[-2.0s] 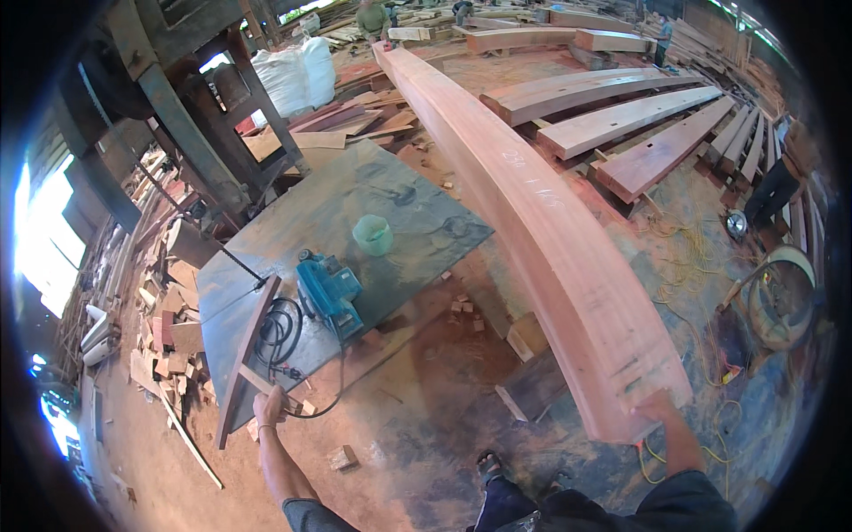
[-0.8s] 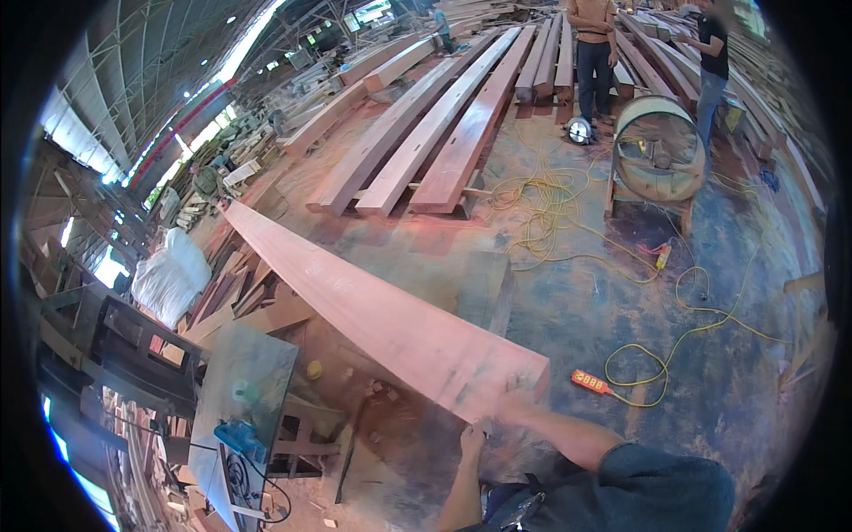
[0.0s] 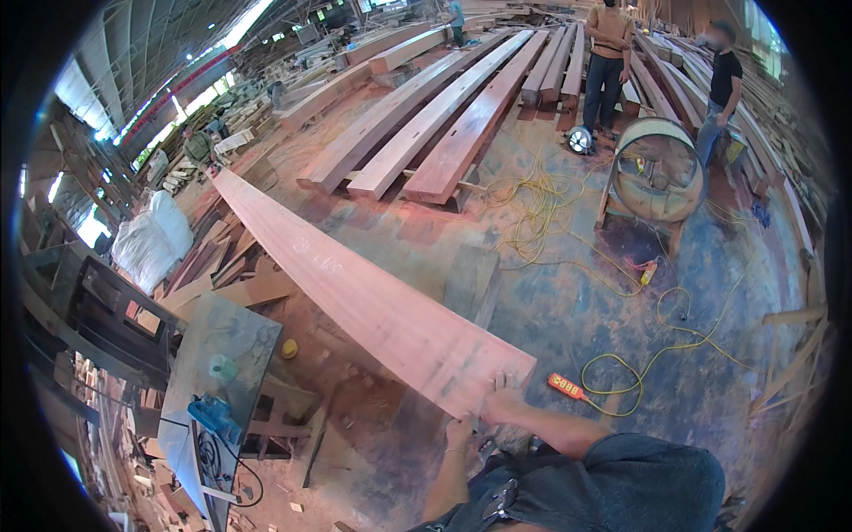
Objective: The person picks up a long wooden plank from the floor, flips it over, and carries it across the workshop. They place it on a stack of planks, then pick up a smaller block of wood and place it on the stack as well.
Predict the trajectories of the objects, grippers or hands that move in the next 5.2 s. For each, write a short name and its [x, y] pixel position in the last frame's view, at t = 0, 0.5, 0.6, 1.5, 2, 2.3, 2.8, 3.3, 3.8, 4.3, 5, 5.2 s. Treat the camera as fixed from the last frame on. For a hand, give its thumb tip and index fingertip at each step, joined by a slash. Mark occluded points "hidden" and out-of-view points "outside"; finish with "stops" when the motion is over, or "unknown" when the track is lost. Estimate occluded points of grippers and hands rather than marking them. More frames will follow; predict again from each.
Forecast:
long reddish wooden plank: [366, 299] [366, 303] [366, 302] [364, 300] [355, 295] [369, 306] [369, 307] [364, 300] [365, 301] [368, 303] [388, 314] [393, 316]
right hand: [477, 414]/[495, 379] [482, 412]/[497, 379] [484, 412]/[498, 379] [497, 376]/[513, 352] [499, 383]/[514, 357] [500, 387]/[513, 362] [504, 367]/[516, 352] [505, 349]/[516, 350] [502, 354]/[511, 351] [500, 353]/[510, 349] unknown

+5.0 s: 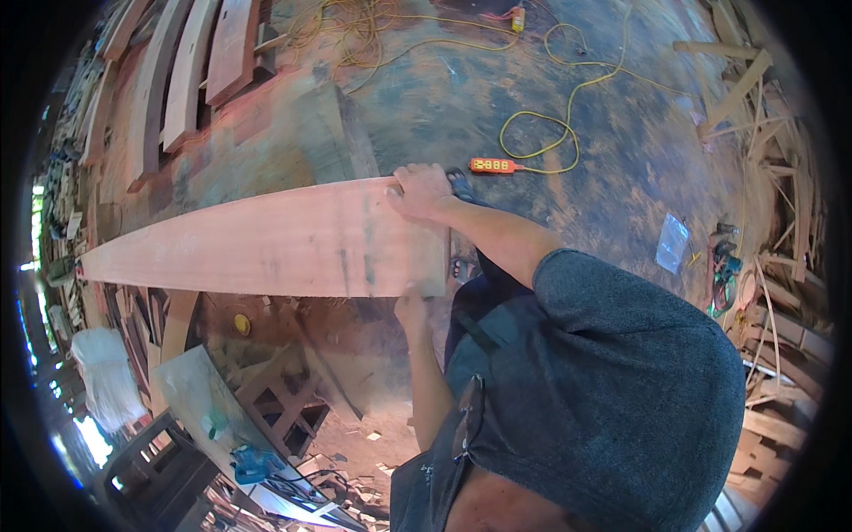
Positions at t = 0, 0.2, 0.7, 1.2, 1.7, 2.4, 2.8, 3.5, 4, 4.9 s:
long reddish wooden plank: [260, 245] [262, 245] [248, 248] [213, 261] [222, 260] [216, 258] [225, 254] [232, 254] [243, 248] [228, 245]
left hand: [409, 282]/[422, 286] [411, 283]/[423, 285] [420, 279]/[429, 283] [420, 271]/[431, 278] [421, 266]/[432, 274] [420, 266]/[433, 273] [421, 264]/[432, 273] [420, 263]/[429, 273] [381, 343]/[393, 329] [400, 281]/[417, 264]

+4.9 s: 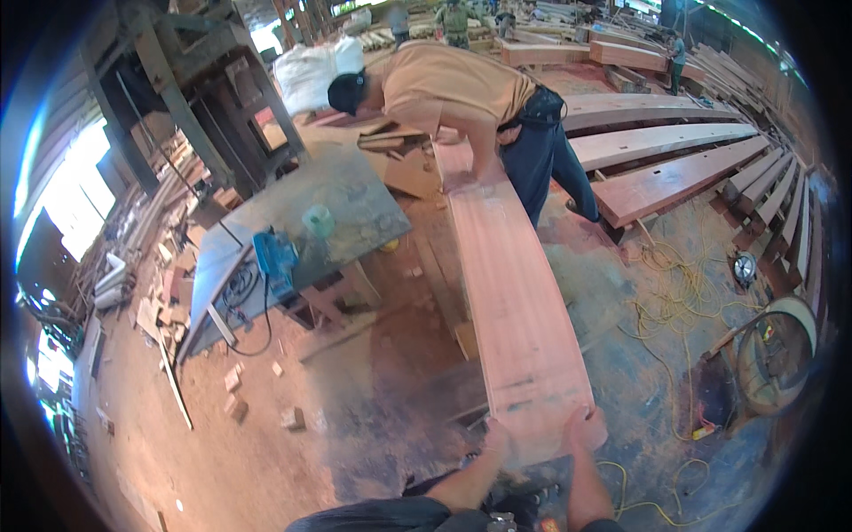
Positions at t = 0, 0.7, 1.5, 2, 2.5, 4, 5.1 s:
long reddish wooden plank: [501, 253] [504, 254] [509, 276] [505, 264] [493, 247] [494, 232] [496, 240]
left hand: [476, 416]/[489, 426] [481, 415]/[489, 435] [445, 370]/[480, 378] [449, 373]/[465, 380] [497, 405]/[488, 404] stops

